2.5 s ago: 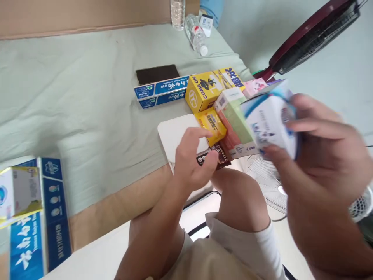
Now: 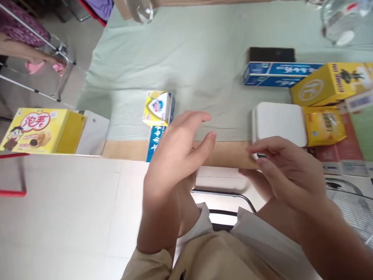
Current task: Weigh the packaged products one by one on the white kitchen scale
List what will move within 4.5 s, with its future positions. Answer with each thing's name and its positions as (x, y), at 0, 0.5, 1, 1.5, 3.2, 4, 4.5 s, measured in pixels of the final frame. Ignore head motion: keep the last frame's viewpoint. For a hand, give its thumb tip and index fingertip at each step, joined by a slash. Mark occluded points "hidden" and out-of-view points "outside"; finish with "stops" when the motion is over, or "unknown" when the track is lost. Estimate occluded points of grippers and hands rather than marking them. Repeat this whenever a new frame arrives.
yellow lemon soap box: (157, 107) (165, 109) (270, 140) outside hidden hidden outside
blue toothpaste box: (157, 140) (157, 140) (157, 140) (157, 140) (157, 140) (166, 126) (253, 106)
left hand: (212, 134)/(214, 124) (147, 104)/(158, 110) (281, 135)/(263, 107) outside (162, 134)/(185, 127) unknown
right hand: (253, 160)/(249, 152) (160, 130)/(160, 98) (266, 165)/(296, 121) outside unknown

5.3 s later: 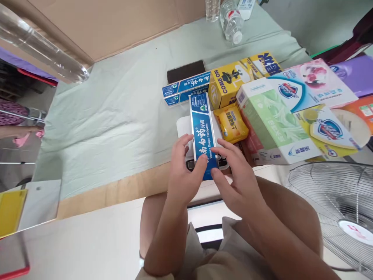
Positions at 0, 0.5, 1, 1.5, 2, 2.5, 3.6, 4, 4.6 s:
blue toothpaste box: (203, 135) (193, 128) (172, 80) (193, 75) (195, 72) stops
yellow cream puff box: (10, 212) (10, 212) (10, 212) (10, 212) (10, 212) (10, 212) outside (44, 178) (185, 151)
left hand: (203, 154)/(194, 137) (202, 152)/(194, 146) (157, 106)/(158, 87) (176, 83)/(182, 70) (180, 83)/(183, 73) (103, 151)/(100, 150) outside (63, 229)/(73, 176) (167, 161)/(167, 144)
right hand: (211, 169)/(207, 151) (206, 158)/(197, 146) (177, 134)/(173, 128) (177, 158)/(172, 146) (176, 157)/(170, 147) (169, 173)/(163, 168) outside (85, 201)/(94, 164) (213, 170)/(228, 138)

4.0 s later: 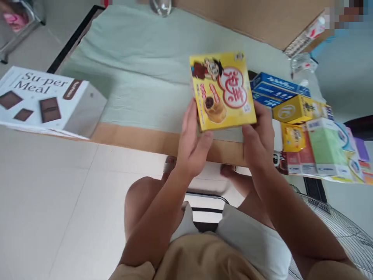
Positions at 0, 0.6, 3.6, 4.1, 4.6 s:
yellow cream puff box: (223, 91) (356, 137) stops
white Super Meal box: (47, 101) (47, 101) (48, 108) (184, 74) (290, 127)
left hand: (225, 140)/(212, 104) (262, 136)/(250, 125) (5, 132)/(10, 115) unknown
right hand: (240, 129)/(244, 106) (287, 157)/(313, 141) (76, 94)/(80, 99) (211, 99)/(212, 82) (301, 152)/(307, 137)

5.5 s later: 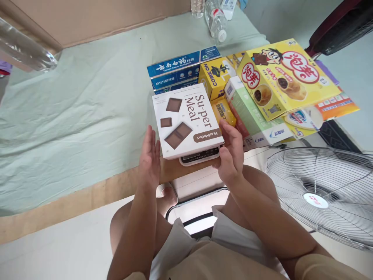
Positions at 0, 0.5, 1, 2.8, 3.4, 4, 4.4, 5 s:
yellow cream puff box: (286, 78) (286, 78) (286, 78) (286, 78) (286, 78) (282, 74) (279, 84) (197, 121)
white Super Meal box: (186, 121) (186, 121) (179, 130) outside hidden hidden hidden outside
left hand: (149, 154)/(152, 127) (145, 138)/(155, 124) (155, 149)/(155, 130) outside (147, 166)/(155, 172) (295, 137)/(283, 96) (295, 173)/(278, 99) (173, 158)/(171, 140)
right hand: (220, 148)/(224, 125) (227, 143)/(229, 119) (207, 165)/(204, 135) outside (207, 209)/(206, 199) (329, 97)/(335, 77) (311, 124)/(320, 86) (194, 153)/(201, 132)

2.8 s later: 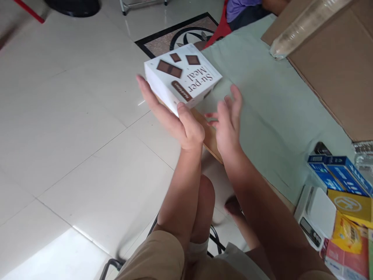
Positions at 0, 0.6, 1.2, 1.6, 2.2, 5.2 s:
yellow cream puff box: outside outside outside outside (329, 205) (213, 108)
left hand: (183, 98)/(180, 65) (326, 208)/(334, 221) outside outside (345, 226)/(337, 209) (165, 108)/(174, 88)
right hand: (221, 104)/(228, 91) (309, 271)/(299, 258) outside outside (331, 230)/(349, 227) (256, 163)/(256, 150)

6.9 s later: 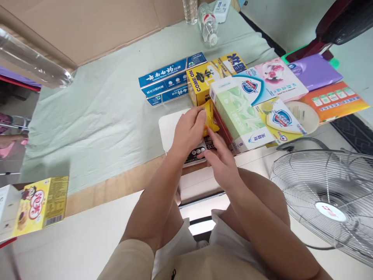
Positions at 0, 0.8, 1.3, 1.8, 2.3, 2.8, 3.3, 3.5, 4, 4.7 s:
small yellow packet: (210, 118) (186, 131) (184, 132) (134, 159) (122, 166) (123, 166) (123, 166) (123, 166) (123, 166) (127, 162)
brown cocoa sachet: (210, 143) (210, 143) (210, 143) (210, 143) (210, 143) (210, 143) (215, 153) (195, 148) (184, 136) (187, 136)
left hand: (203, 109)/(209, 112) (166, 141)/(170, 132) (181, 147)/(185, 136) (124, 170)/(128, 164) (114, 173)/(112, 167) (216, 171)/(224, 159) (219, 174)/(229, 166) (196, 172)/(201, 164) (177, 160)/(182, 139) (119, 168)/(119, 157)
right hand: (203, 150)/(203, 128) (201, 150)/(200, 138) (184, 150)/(184, 133) (134, 184)/(131, 163) (141, 188)/(131, 173) (205, 180)/(196, 164) (216, 181)/(205, 166) (200, 177)/(196, 158) (187, 148)/(184, 135) (170, 159)/(171, 151)

